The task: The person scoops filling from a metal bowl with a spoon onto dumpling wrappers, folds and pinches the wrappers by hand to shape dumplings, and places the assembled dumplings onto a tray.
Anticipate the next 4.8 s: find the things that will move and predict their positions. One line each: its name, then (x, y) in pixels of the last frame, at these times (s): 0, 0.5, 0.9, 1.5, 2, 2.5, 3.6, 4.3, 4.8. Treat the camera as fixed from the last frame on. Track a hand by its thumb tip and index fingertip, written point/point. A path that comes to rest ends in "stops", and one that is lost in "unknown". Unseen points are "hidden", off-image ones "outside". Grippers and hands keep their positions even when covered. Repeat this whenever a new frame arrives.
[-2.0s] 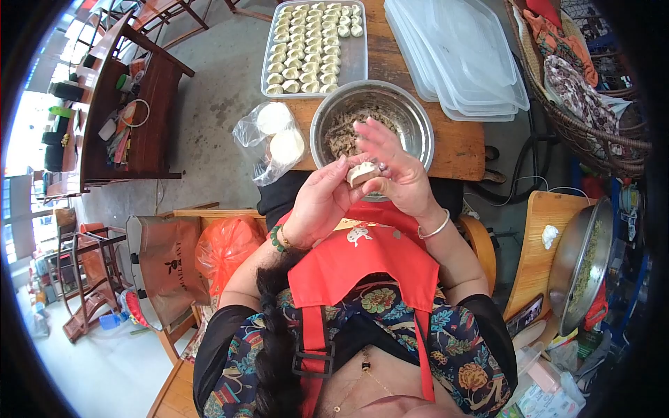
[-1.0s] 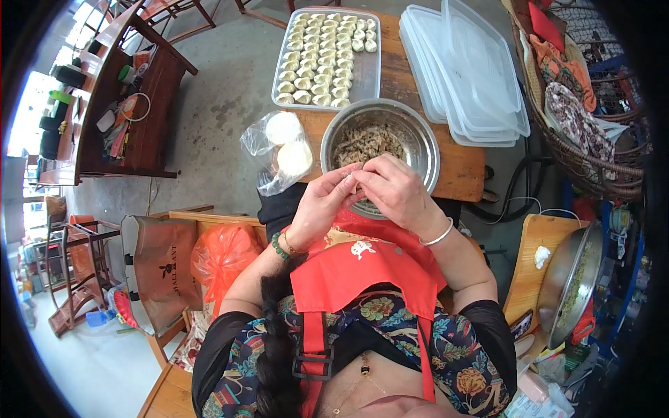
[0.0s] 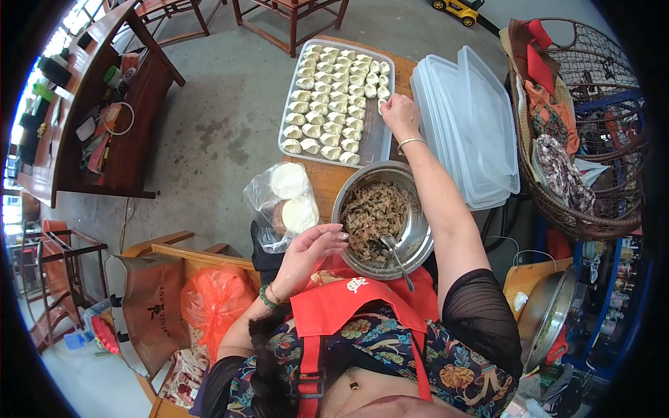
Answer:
round dumpling wrapper: hidden hidden hidden hidden (288, 219) (288, 246) (342, 285) (350, 276) (355, 278)
left hand: (328, 234)/(339, 227) (329, 240)/(340, 231) (331, 255)/(342, 246) (332, 276)/(343, 264) unknown
right hand: (384, 105)/(390, 107) (383, 106)/(392, 105) (383, 112)/(386, 109) (288, 216)/(287, 214) (289, 217)/(290, 215) (297, 234)/(291, 226) (429, 271)/(426, 264) (428, 268)/(424, 266) (431, 271)/(430, 271)

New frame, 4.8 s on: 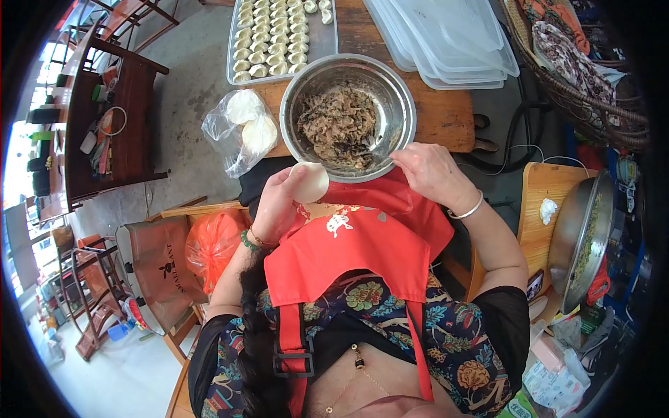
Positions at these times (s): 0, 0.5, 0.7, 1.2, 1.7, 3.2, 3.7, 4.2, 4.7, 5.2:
round dumpling wrapper: (309, 182) (310, 184) (307, 189) (314, 167) (312, 155) (309, 158) (307, 155) (321, 168) (325, 168) (327, 170)
metal spoon: (380, 158) (375, 170) (367, 168) (334, 161) (344, 154) (370, 150) (352, 159) (361, 171) (371, 184) (371, 184)
left hand: (302, 166)/(316, 167) (302, 167)/(318, 169) (299, 169)/(315, 171) (291, 148)/(322, 147) (288, 142)/(317, 131) (288, 145)/(316, 138) (278, 141)/(310, 134) (301, 151)/(333, 148) (332, 178)/(339, 150) (339, 187)/(336, 143)
right hand: (403, 161)/(404, 163) (391, 174)/(392, 173) (385, 170)/(380, 170) (372, 178)/(362, 166) (375, 170)/(365, 157) (389, 162)/(386, 151) (356, 192)/(358, 160) (340, 174)/(338, 167) (366, 156)/(354, 142) (360, 171)/(359, 163)

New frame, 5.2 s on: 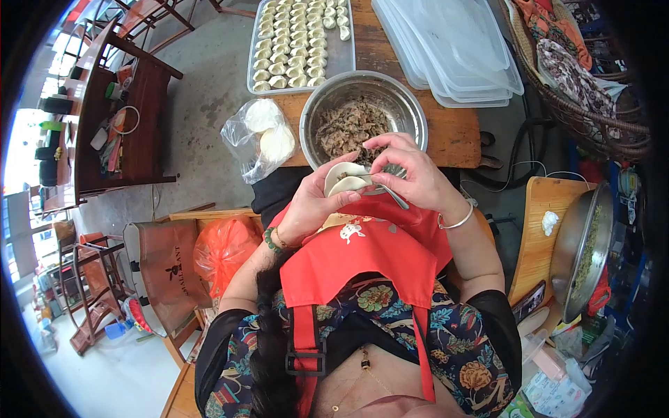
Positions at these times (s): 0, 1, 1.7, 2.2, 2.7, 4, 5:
left hand: (358, 195)/(355, 155) (362, 196)/(359, 153) (335, 163)/(356, 158) (352, 184)/(358, 159) (350, 180)/(350, 164) (347, 177)/(347, 168) (343, 170)/(340, 160)
right hand: (378, 181)/(377, 174) (373, 177)/(367, 163) (361, 185)/(361, 177) (357, 172)/(357, 160) (356, 174)/(358, 167) (358, 173)/(363, 166) (363, 172)/(362, 162)

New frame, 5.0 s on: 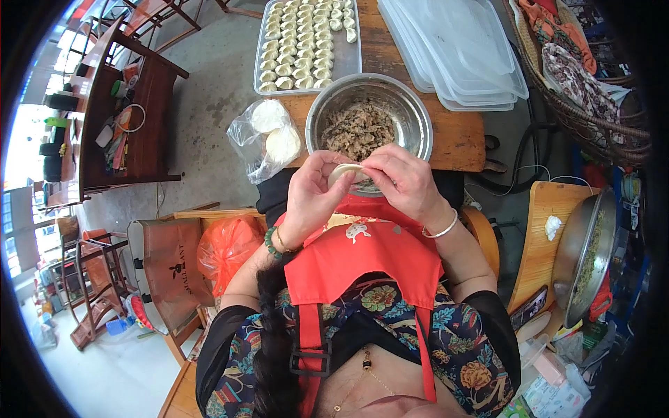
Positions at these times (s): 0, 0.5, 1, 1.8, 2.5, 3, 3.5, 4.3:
round dumpling wrapper: (346, 173) (350, 174) (350, 171) (364, 168) stops
left hand: (349, 171)/(346, 162) (346, 176)/(347, 165) (349, 173)/(347, 163) (351, 172)/(351, 165) (348, 170)/(350, 163) (319, 148)/(369, 153) (317, 148)/(373, 159) (320, 147)/(365, 148)
right hand: (369, 174)/(368, 164) (365, 176)/(363, 163) (367, 177)/(366, 167) (367, 176)/(368, 165) (367, 174)/(369, 162) (369, 171)/(370, 161) (362, 180)/(356, 172) (358, 183)/(348, 172)

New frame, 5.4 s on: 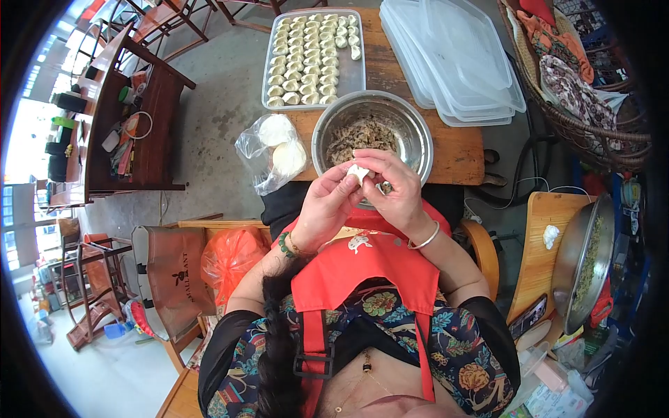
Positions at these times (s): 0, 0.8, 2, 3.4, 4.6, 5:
round dumpling wrapper: (359, 172) (341, 67) (343, 52) stops
round dumpling wrapper: hidden hidden hidden hidden (305, 182) (310, 198)
metal spoon: hidden (392, 200) (392, 200) (392, 200) (392, 200) (382, 184)
left hand: (348, 177)/(362, 158) (305, 164)/(320, 156) unknown
right hand: (365, 178)/(358, 162) (348, 66)/(354, 66) (345, 48)/(349, 49) (272, 157)/(271, 158) (332, 171)/(340, 160) (405, 204)/(398, 193)

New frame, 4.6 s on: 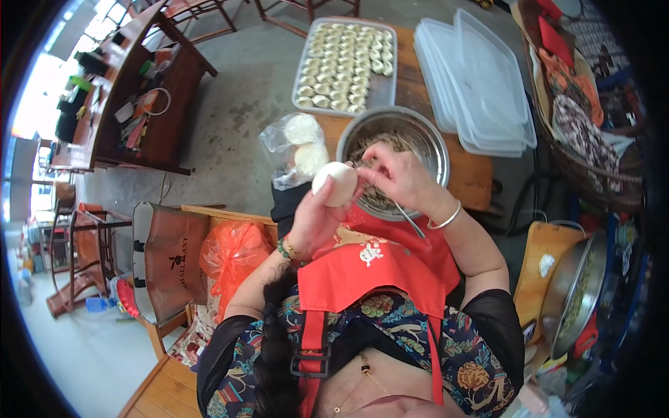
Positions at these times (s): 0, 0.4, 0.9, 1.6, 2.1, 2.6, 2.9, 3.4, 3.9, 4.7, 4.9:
round dumpling wrapper: (334, 183) (334, 199) (350, 200) (346, 195) (343, 196) (344, 196) (344, 196) (344, 196) (325, 183) (365, 179) (367, 176)
metal spoon: (409, 218) (398, 197) (410, 201) (421, 199) (413, 201) (418, 194) (422, 198) (419, 207) (410, 186) (389, 183) (394, 180)
left hand: (327, 177)/(345, 165) (339, 195)/(349, 196) (354, 196)/(358, 197) (348, 188)/(355, 189) (346, 190)/(352, 189) (348, 190)/(354, 189) (347, 189)/(353, 189) (347, 188)/(353, 188) (330, 181)/(334, 181) (349, 164)/(371, 164) (350, 162)/(373, 161)
right hand: (364, 176)/(372, 167) (419, 218)/(414, 207) (433, 210)/(431, 208) (448, 204)/(444, 203) (434, 209)/(431, 208) (442, 195)/(435, 195) (446, 205)/(444, 204) (439, 209)/(435, 208) (434, 185)/(424, 188) (414, 199)/(407, 185) (417, 198)/(412, 182)

